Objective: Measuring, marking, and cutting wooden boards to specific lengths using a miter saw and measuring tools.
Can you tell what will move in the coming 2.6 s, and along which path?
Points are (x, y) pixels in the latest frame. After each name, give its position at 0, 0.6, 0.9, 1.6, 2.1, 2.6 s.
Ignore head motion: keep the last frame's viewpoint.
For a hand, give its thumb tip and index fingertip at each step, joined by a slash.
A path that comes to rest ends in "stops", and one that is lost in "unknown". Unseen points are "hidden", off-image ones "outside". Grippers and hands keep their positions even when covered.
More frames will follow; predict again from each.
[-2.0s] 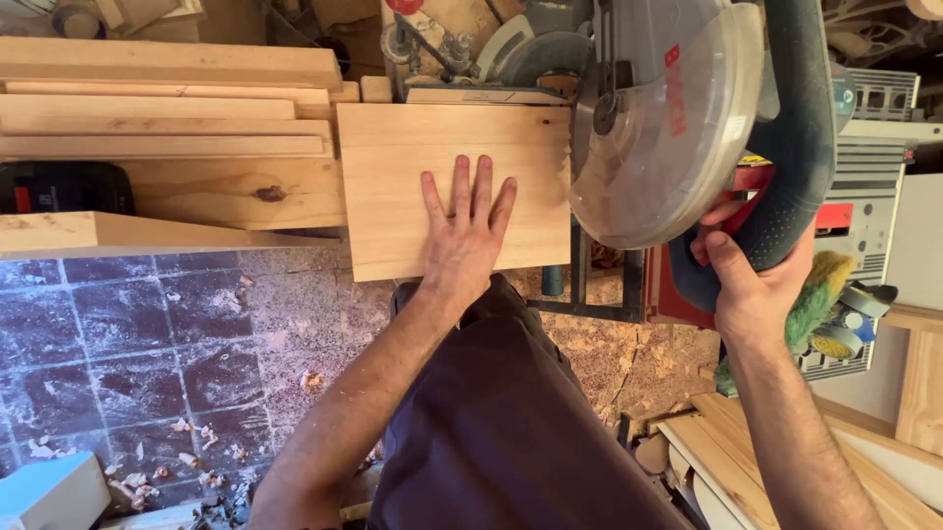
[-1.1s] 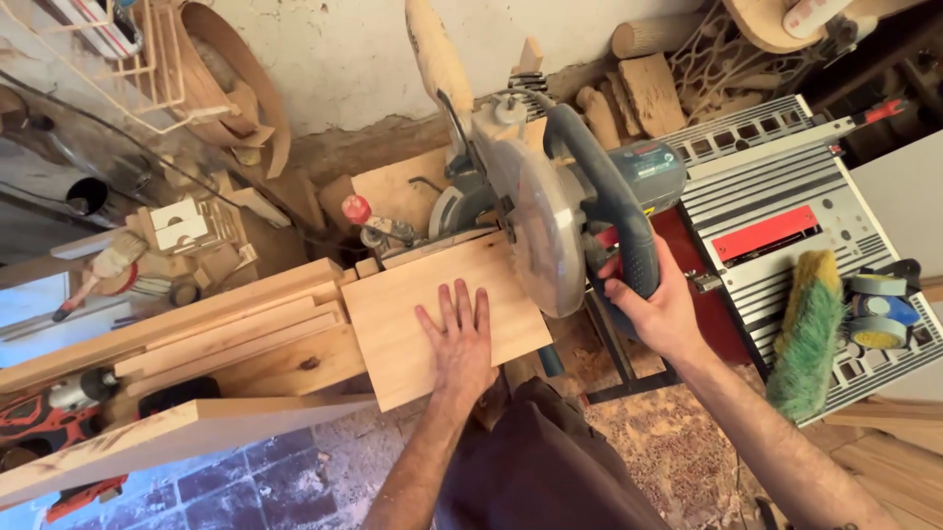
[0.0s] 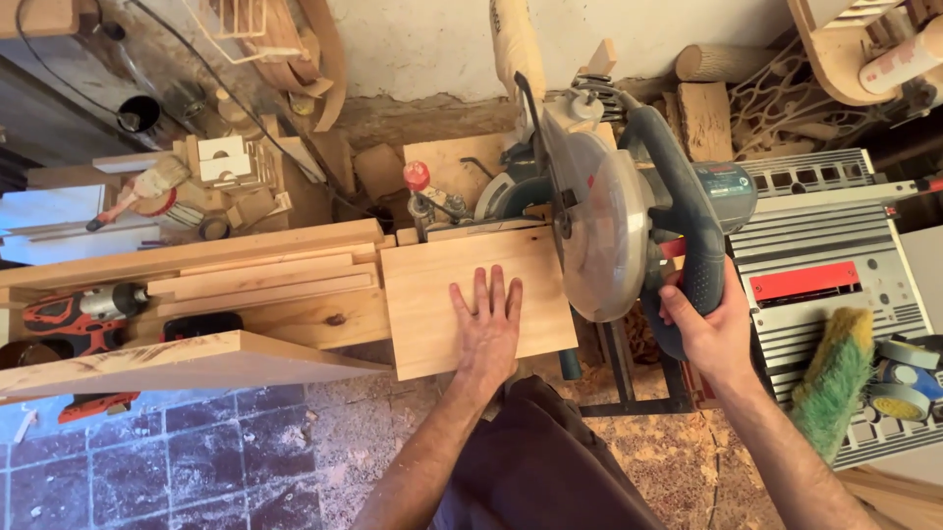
Bosch miter saw head: (631, 221) (621, 217) (620, 219) (613, 221) stops
right hand: (665, 287)/(682, 267) (659, 290)/(677, 276) (656, 291)/(674, 282) (645, 298)/(664, 290) (636, 308)/(659, 292) (636, 307)/(659, 292)

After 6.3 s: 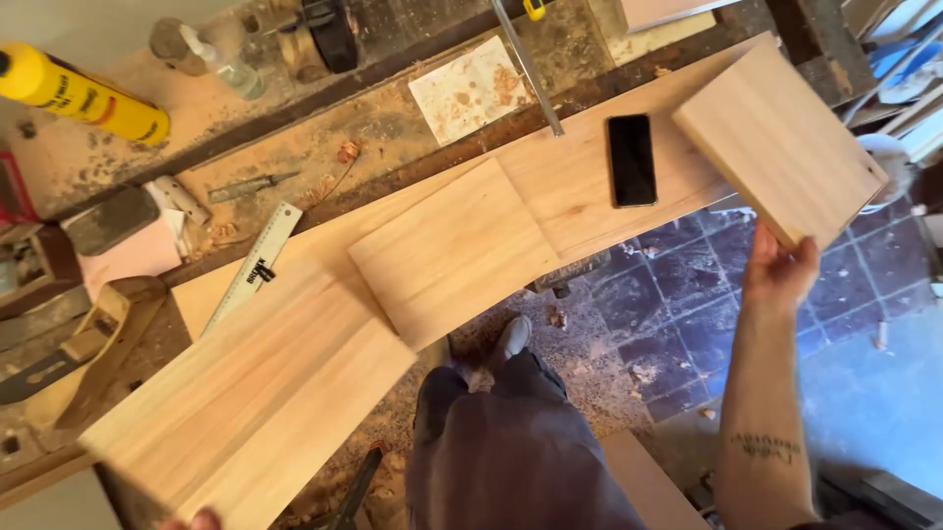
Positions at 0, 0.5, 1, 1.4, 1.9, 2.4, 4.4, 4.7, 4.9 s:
wooden board with small dark knot: (781, 144) (751, 135) (751, 135) hidden hidden hidden hidden hidden hidden
wooden board with dark stripe: hidden (407, 334) outside outside outside outside outside stops
right hand: (807, 233)/(804, 215) (741, 329)/(709, 314) outside outside outside outside unknown

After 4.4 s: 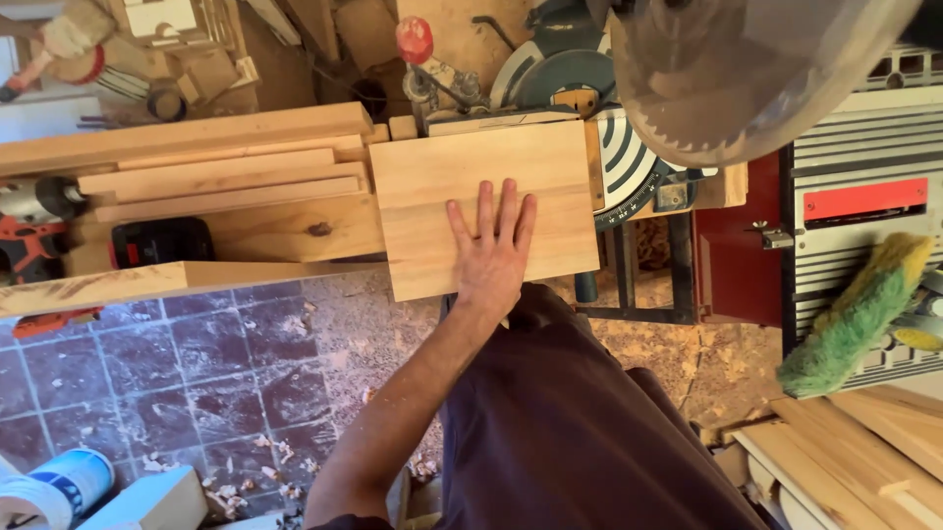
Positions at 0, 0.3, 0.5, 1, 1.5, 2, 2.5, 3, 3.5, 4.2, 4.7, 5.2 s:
Bosch miter saw head: hidden (755, 102) (718, 118) (700, 130) stops
left hand: (494, 265)/(532, 195) (502, 247)/(531, 192) (506, 235)/(529, 190) (495, 233)/(529, 189) (511, 230)/(530, 188) (504, 234)/(531, 190) (507, 237)/(530, 190) (507, 232)/(530, 188) stops

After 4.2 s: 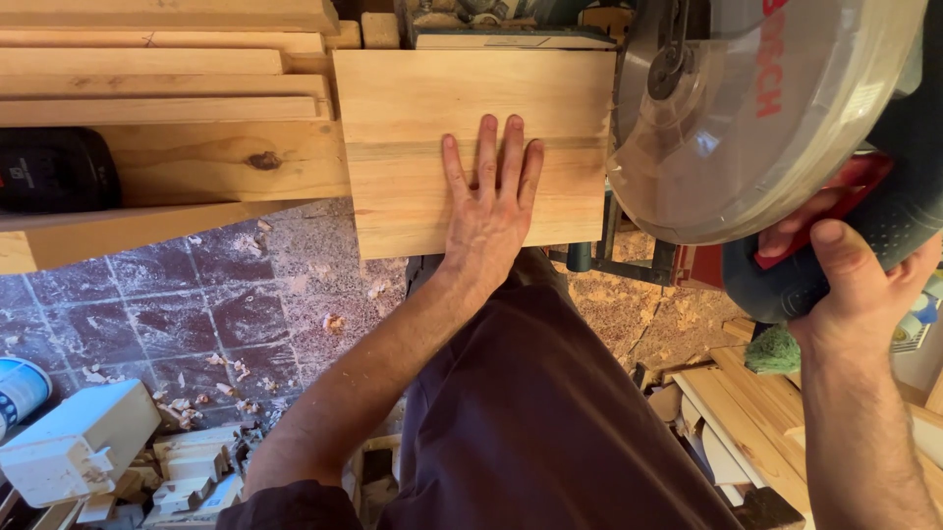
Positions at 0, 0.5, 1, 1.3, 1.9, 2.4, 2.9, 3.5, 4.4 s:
Bosch miter saw head: (778, 103) (771, 113) (775, 109) (774, 107) (779, 110) (782, 107) (768, 105) (759, 110) (736, 108)
right hand: (816, 221)/(837, 180) (815, 221)/(835, 179) (816, 222)/(832, 181) (815, 226)/(833, 182) (877, 212)/(830, 228) (888, 207)/(843, 241) (833, 227)/(810, 244) (807, 226)/(818, 201) (756, 225)/(779, 194)

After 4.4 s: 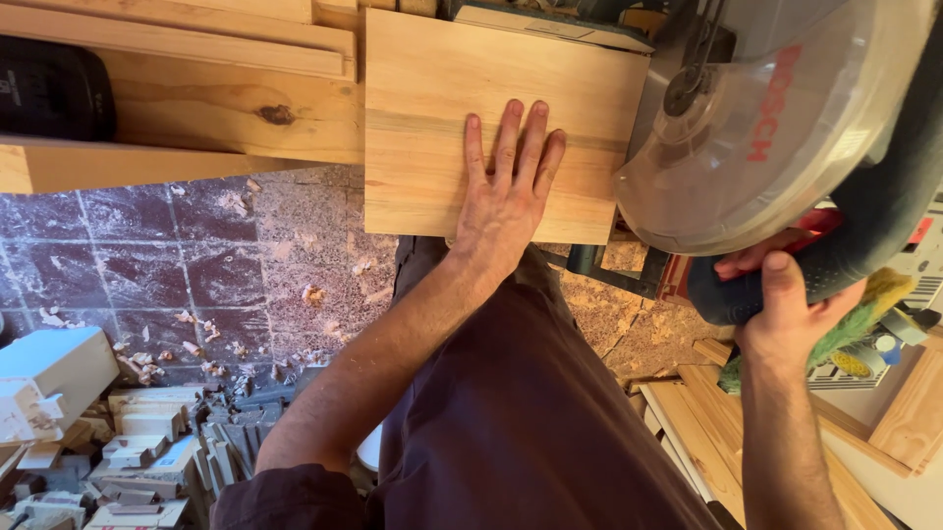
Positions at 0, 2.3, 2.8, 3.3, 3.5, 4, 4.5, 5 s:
wooden board with dark stripe: (501, 132) outside outside outside outside outside stops
left hand: (512, 178)/(561, 128) (499, 525)/(493, 517) outside outside outside outside outside outside

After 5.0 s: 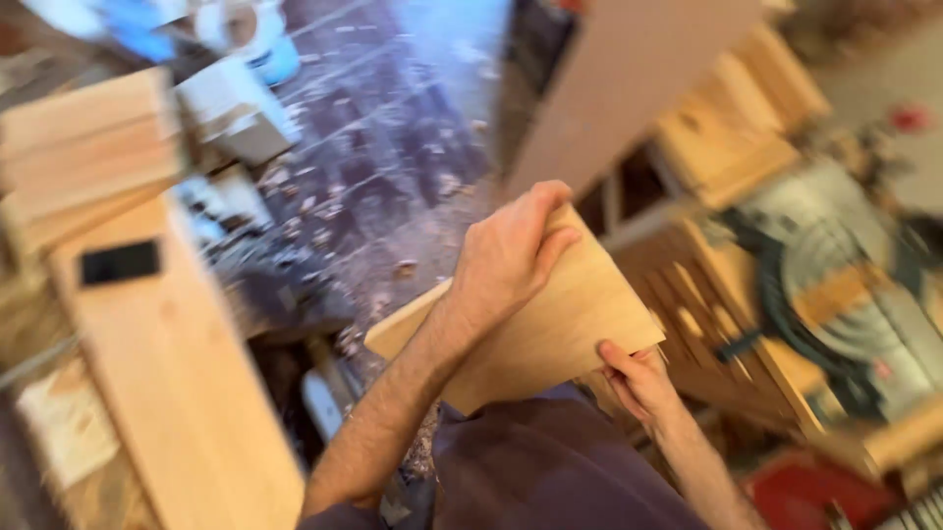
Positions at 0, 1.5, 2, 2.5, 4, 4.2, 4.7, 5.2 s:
plain pale wooden board: (538, 317) (790, 256) (766, 253) stops
left hand: (566, 251)/(562, 205) (769, 276)/(845, 276) (740, 291)/(839, 288) (735, 286)/(830, 285) (756, 280)/(830, 280) (757, 276)/(832, 281) (755, 268)/(832, 280) (750, 272)/(830, 281)
right hand: (599, 346)/(610, 318) (905, 380)/(862, 370) unknown

